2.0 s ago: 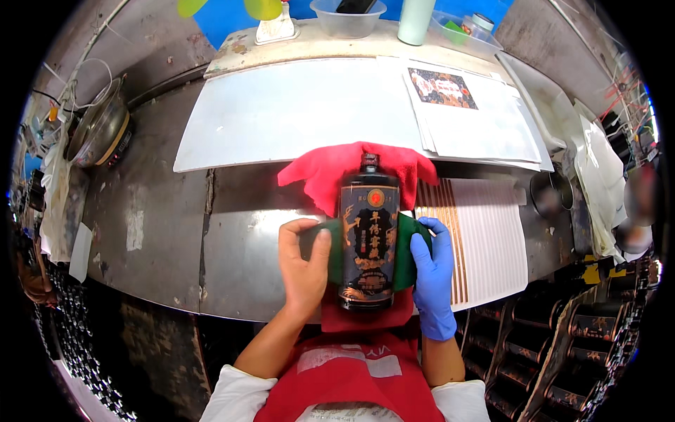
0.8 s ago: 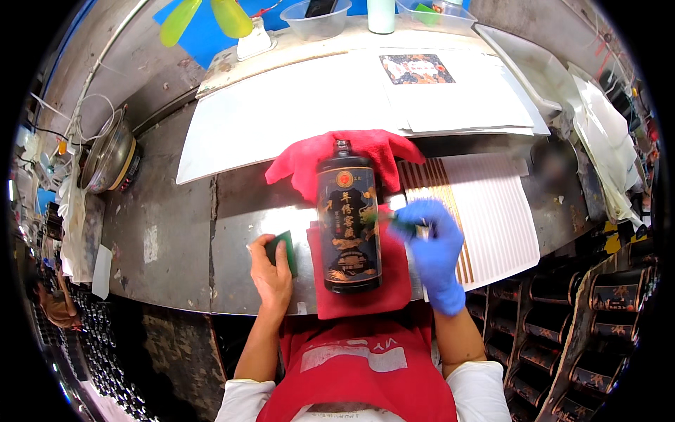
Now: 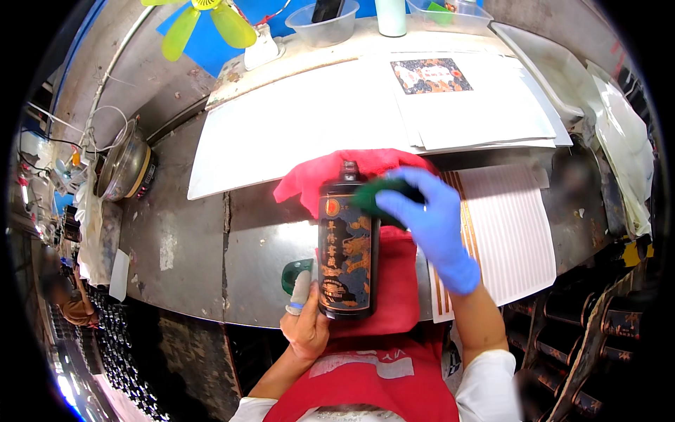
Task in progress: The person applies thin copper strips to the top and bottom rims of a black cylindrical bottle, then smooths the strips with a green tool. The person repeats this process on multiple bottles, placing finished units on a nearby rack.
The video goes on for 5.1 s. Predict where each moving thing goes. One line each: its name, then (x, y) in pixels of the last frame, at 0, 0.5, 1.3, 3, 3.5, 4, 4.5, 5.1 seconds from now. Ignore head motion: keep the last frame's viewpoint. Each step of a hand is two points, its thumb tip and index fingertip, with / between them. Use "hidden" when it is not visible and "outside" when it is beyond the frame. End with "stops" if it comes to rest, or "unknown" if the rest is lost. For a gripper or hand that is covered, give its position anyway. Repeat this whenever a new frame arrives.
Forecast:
green plastic scraper: (380, 198) (376, 292) (350, 335) (515, 370) (534, 314) (513, 230) (509, 223) (506, 224)
thin copper strip: hidden hidden hidden (474, 324) (424, 269) (412, 193) stops
left hand: (326, 302)/(317, 284) (334, 303)/(332, 290) (358, 303)/(334, 255) (371, 343)/(370, 288) (336, 287)/(333, 287) (327, 204)/(323, 201) (333, 199)/(327, 197) (325, 190)/(316, 188)
right hand: (383, 199)/(385, 181) (384, 300)/(381, 281) (371, 347)/(351, 343) (514, 323)/(492, 333) (509, 260)/(511, 259) (497, 181)/(499, 187) (493, 179)/(496, 186) (489, 181)/(493, 188)

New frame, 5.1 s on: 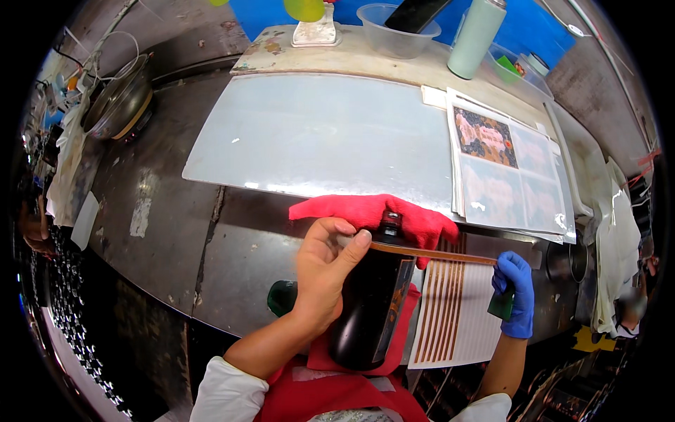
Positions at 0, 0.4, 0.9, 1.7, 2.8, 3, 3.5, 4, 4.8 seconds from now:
black cylindrical bottle: (374, 295) (374, 295) (374, 295) (369, 291) (367, 294) (368, 284) (368, 293) (374, 296) (374, 301)
green plastic scraper: (502, 303) (502, 301) (492, 294) (472, 301) (432, 308) (431, 308) (449, 306) stops
thin copper strip: (432, 253) (436, 254) (425, 246) (397, 244) (374, 244) (375, 244) (378, 246) (393, 248) (388, 239)
left hand: (362, 236)/(350, 228) (372, 238)/(352, 230) (358, 239)/(343, 229) (365, 378)/(353, 329) (363, 379)/(357, 325) (379, 376)/(388, 328) (328, 315)/(312, 264) (378, 241)/(347, 186) (402, 243)/(346, 180)
right hand: (501, 260)/(502, 267) (501, 260)/(501, 265) (490, 253)/(487, 257) (460, 256)/(459, 261) (407, 252)/(407, 257) (406, 252)/(409, 257) (439, 253)/(433, 260) (454, 285)/(447, 270) (460, 295)/(460, 269)

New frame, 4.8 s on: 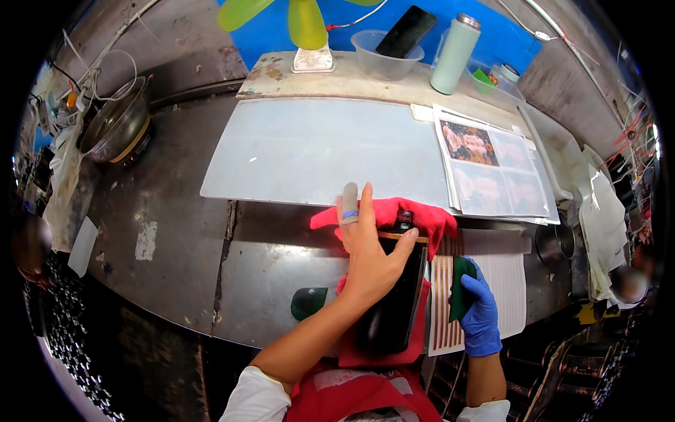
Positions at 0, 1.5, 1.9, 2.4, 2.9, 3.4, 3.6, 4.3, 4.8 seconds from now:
black cylindrical bottle: (397, 290) (390, 285) (391, 283) (391, 284) (395, 282) (406, 270) (415, 279) (393, 285) (401, 294)
green plastic scraper: (460, 288) (445, 266) (436, 266) (437, 266) (438, 268) (486, 323) (468, 367) (488, 371) (507, 398)
thin copper strip: (401, 236) (397, 234) (395, 235) (395, 238) (396, 242) (386, 235) (401, 235) (400, 227) (406, 233)
thin copper strip: hidden hidden hidden hidden hidden hidden hidden (484, 319) (490, 371)
left hand: (416, 236)/(364, 188) (379, 357)/(358, 295) (393, 357)/(385, 303) (394, 357)/(388, 296) (394, 361)/(361, 278) (442, 311)/(441, 246) (433, 327)/(425, 255) (381, 339)/(367, 288) (465, 380)/(474, 357)
right hand: (467, 277)/(462, 257) (447, 253)/(452, 235) (439, 253)/(442, 236) (439, 254)/(444, 236) (440, 258)/(444, 240) (504, 306)/(498, 307) (479, 339)/(472, 351) (501, 339)/(498, 340) (490, 365)/(496, 360)

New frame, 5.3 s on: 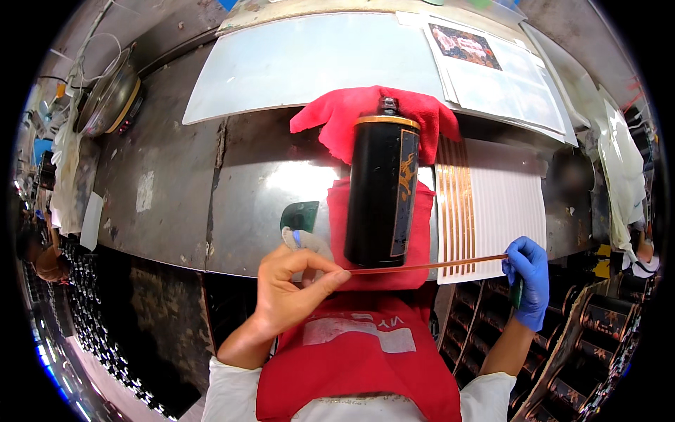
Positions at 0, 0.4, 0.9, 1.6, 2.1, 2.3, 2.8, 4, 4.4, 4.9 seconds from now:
black cylindrical bottle: (383, 188) (383, 188) (383, 188) (383, 188) (388, 176) (380, 188) (388, 174) (383, 185) (391, 180) (386, 185)
green plastic scraper: (517, 291) (511, 285) (512, 284) (507, 278) (498, 278) (475, 290) (464, 290) (420, 302) (421, 300) (432, 294)
thin copper strip: (427, 266) (432, 260) (429, 261) (428, 262) (433, 259) (398, 267) (411, 265) (369, 268) (382, 269) (373, 265)
left hand: (341, 272)/(336, 272) (360, 264)/(352, 266) (358, 266)/(346, 253) (364, 266)/(346, 251) (393, 266)/(403, 205) (373, 280)/(329, 197) (387, 263)/(404, 218) (377, 280)/(348, 198) (397, 277)/(396, 206) (367, 268)/(349, 194)
right hand: (510, 250)/(511, 255) (505, 248)/(505, 252) (505, 248)/(505, 253) (498, 246)/(498, 251) (489, 247)/(490, 251) (465, 254)/(466, 256) (451, 255)/(453, 256) (400, 265)/(403, 263) (400, 264)/(403, 263) (414, 256)/(418, 255)

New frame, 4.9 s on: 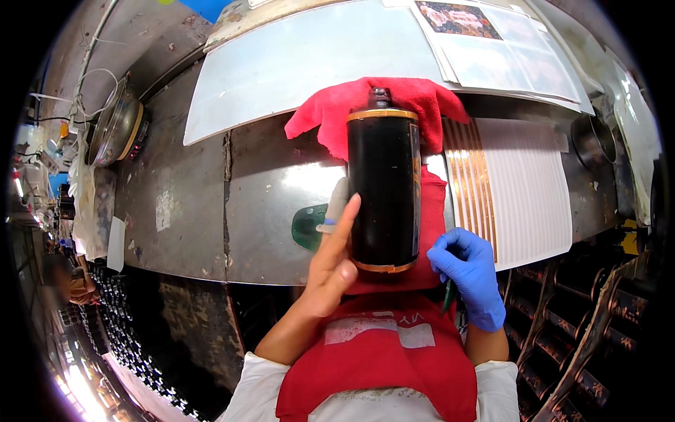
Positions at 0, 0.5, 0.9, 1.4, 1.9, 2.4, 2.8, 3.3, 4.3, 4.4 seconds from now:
green plastic scraper: (449, 293) (439, 296) (440, 294) (438, 306) (424, 309) (415, 308) (415, 323) (441, 310) (460, 283) (453, 285)
thin copper strip: (383, 268) (385, 266) (385, 266) (388, 269) (387, 268) (376, 267) (381, 269) (391, 270) (404, 265) (408, 264)
left hand: (376, 272)/(352, 196) (393, 265)/(359, 188) (397, 267)/(363, 188) (386, 278)/(376, 204) (387, 274)/(390, 217) (384, 277)/(390, 220) (385, 274)/(393, 219) (382, 273)/(386, 217) (404, 267)/(410, 202) (404, 265)/(414, 201)
right hand: (428, 254)/(432, 252) (416, 255)/(421, 256) (419, 254)/(424, 255) (417, 263)/(423, 259) (403, 275)/(417, 261) (405, 272)/(414, 259) (407, 275)/(414, 269) (434, 256)/(436, 258) (453, 273)/(469, 251) (454, 277)/(471, 254)

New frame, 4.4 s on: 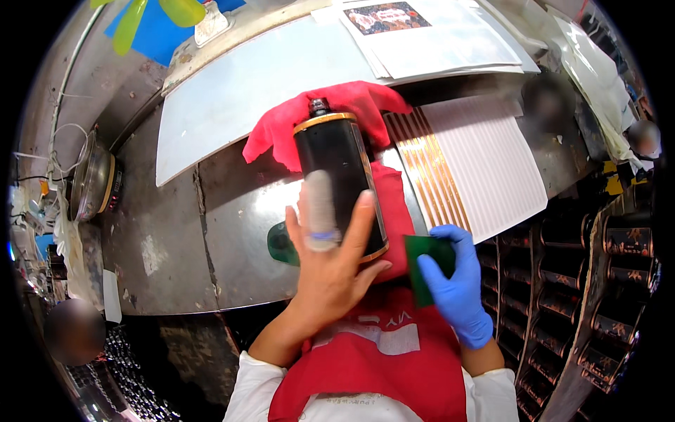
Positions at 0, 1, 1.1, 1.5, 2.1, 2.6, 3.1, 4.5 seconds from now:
black cylindrical bottle: (339, 181) (333, 191) (332, 191) (330, 182) (332, 180) (331, 185) (331, 189) (591, 305)
green plastic scraper: (426, 266) (401, 263) (409, 262) (397, 268) (379, 280) (392, 271) (384, 277) (585, 360)
thin copper strip: (324, 118) (320, 124) (320, 123) (321, 122) (322, 118) (322, 120) (320, 120) (593, 297)
thin copper strip: (373, 254) (352, 269) (352, 270) (359, 265) (363, 258) (350, 263) (339, 265) hidden
left hand: (374, 258)/(361, 193) (350, 261)/(298, 204) (347, 262)/(301, 203) (365, 261)/(348, 204) (352, 264)/(332, 204) (354, 260)/(313, 203) (337, 253)/(301, 200) (361, 254)/(336, 207)
right hand: (425, 258)/(436, 233) (402, 258)/(407, 235) (410, 254)/(416, 230) (395, 263)/(401, 238) (381, 279)/(384, 252) (393, 268)/(397, 241) (386, 275)/(390, 247) (627, 298)/(624, 284)

